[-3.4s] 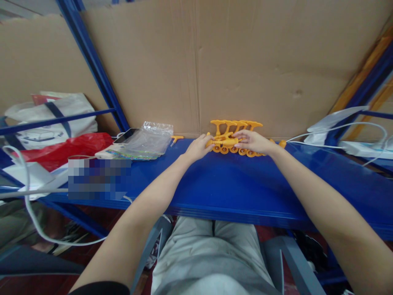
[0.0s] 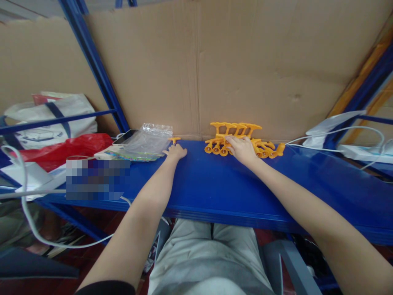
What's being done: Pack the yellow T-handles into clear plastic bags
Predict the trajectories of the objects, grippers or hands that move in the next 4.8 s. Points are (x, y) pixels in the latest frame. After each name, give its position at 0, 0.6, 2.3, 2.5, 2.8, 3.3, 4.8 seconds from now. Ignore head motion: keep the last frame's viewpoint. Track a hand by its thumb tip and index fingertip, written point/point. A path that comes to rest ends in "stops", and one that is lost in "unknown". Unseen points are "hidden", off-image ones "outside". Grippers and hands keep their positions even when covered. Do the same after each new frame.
small yellow T-handle with metal screw: (174, 140) (177, 141) (192, 148) (193, 150) (193, 149) (200, 140) (208, 145)
yellow plastic corkscrew body: (280, 149) (280, 149) hidden hidden (287, 142) (249, 139) (229, 144)
left hand: (185, 148)/(178, 146) (188, 148)/(185, 147) (190, 149)/(192, 149) (188, 149)/(191, 148) (186, 149)/(188, 146) (197, 144)/(199, 140) (205, 147)/(207, 144)
right hand: (228, 146)/(224, 137) (222, 153)/(217, 139) unknown

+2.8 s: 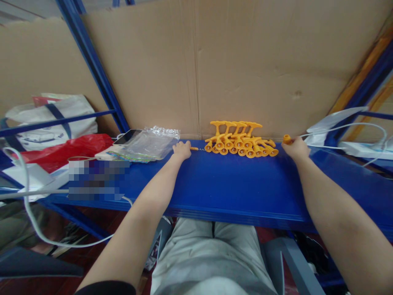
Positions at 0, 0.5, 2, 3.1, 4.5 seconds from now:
small yellow T-handle with metal screw: (193, 148) (200, 139) (208, 144) stops
yellow plastic corkscrew body: (287, 140) (249, 137) (230, 143) stops
left hand: (187, 149)/(189, 146) (197, 143)/(199, 139) (205, 146)/(208, 142) (209, 148)/(211, 144) (213, 145)/(209, 140)
right hand: (282, 144)/(286, 141) (247, 140)/(246, 133) (233, 145)/(230, 139) (229, 147)/(227, 143) (230, 145)/(232, 144)

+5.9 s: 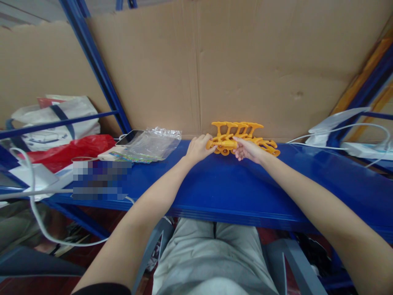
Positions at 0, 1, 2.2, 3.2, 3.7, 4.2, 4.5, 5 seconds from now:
small yellow T-handle with metal screw: (212, 143) (239, 131) hidden hidden hidden hidden hidden hidden
yellow plastic corkscrew body: (229, 144) (253, 131) hidden hidden hidden hidden hidden hidden
clear plastic bag with printed header: (154, 145) (154, 145) (154, 145) (155, 144) (156, 144) (175, 148) (179, 149) (183, 149)
left hand: (214, 146)/(211, 142) (214, 157)/(214, 148) (213, 155)/(217, 144) (183, 148)/(177, 147) (183, 149)/(180, 148) (192, 148)/(193, 148) (199, 151)/(199, 148) (206, 153)/(207, 149)
right hand: (233, 137)/(234, 149) (247, 131)/(253, 128) (236, 150)/(234, 143) stops

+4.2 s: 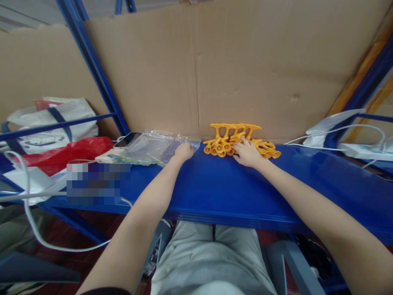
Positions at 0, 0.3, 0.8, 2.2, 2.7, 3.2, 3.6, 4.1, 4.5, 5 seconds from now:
clear plastic bag with printed header: (173, 150) (177, 151) (182, 151) (187, 151) (190, 151) (193, 150) (191, 150) (186, 152) stops
pile of yellow T-handle corkscrews: (241, 146) (241, 146) (241, 146) (246, 146) (250, 146) (255, 147) (259, 148) stops
left hand: (190, 149)/(192, 149) (197, 153)/(198, 149) (204, 154)/(205, 151) (213, 153)/(213, 144) (217, 154)/(218, 145) (220, 154)/(222, 145) (217, 153)/(221, 145) (201, 152)/(206, 151) (209, 155)/(201, 154) (202, 154)/(201, 157)
right hand: (234, 155)/(231, 149) (234, 155)/(231, 149) (234, 153)/(231, 147) (238, 150)/(240, 146) (243, 151)/(243, 145) (239, 145)/(235, 142) (228, 152)/(227, 146) (220, 151)/(226, 149) (220, 150)/(221, 147) (218, 151)/(219, 149)

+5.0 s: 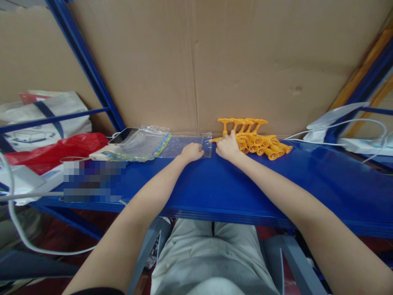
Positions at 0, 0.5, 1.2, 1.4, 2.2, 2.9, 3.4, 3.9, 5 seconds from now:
clear plastic bag with printed header: (185, 147) (183, 146) (186, 144) (187, 144) (192, 146) (188, 145) (194, 146) (191, 146) (197, 148)
yellow T-handle corkscrew: (219, 141) (216, 133) (211, 144) (211, 145) (203, 149) (193, 147) (194, 146) (192, 148) (196, 152)
left hand: (201, 151)/(200, 153) (197, 149)/(197, 153) (200, 142)/(203, 146) (203, 141)/(205, 145) (176, 145)/(170, 137) (176, 144)/(178, 139) (181, 144)/(182, 141) (179, 143)/(180, 140) (195, 146)/(200, 145)
right hand: (217, 147)/(218, 145) (217, 136)/(216, 129) (209, 147)/(207, 140) (208, 148)/(206, 142) (205, 153)/(207, 148) (198, 150)/(200, 145) (197, 150)/(201, 145) (196, 152)/(199, 148) (194, 156)/(194, 153)

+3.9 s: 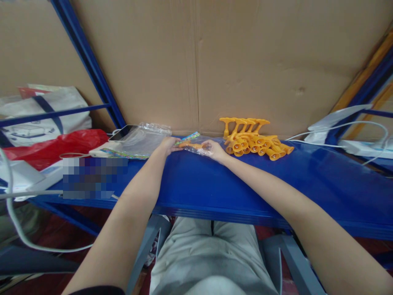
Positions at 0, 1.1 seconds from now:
left hand: (180, 141)/(181, 138) (196, 145)/(201, 144)

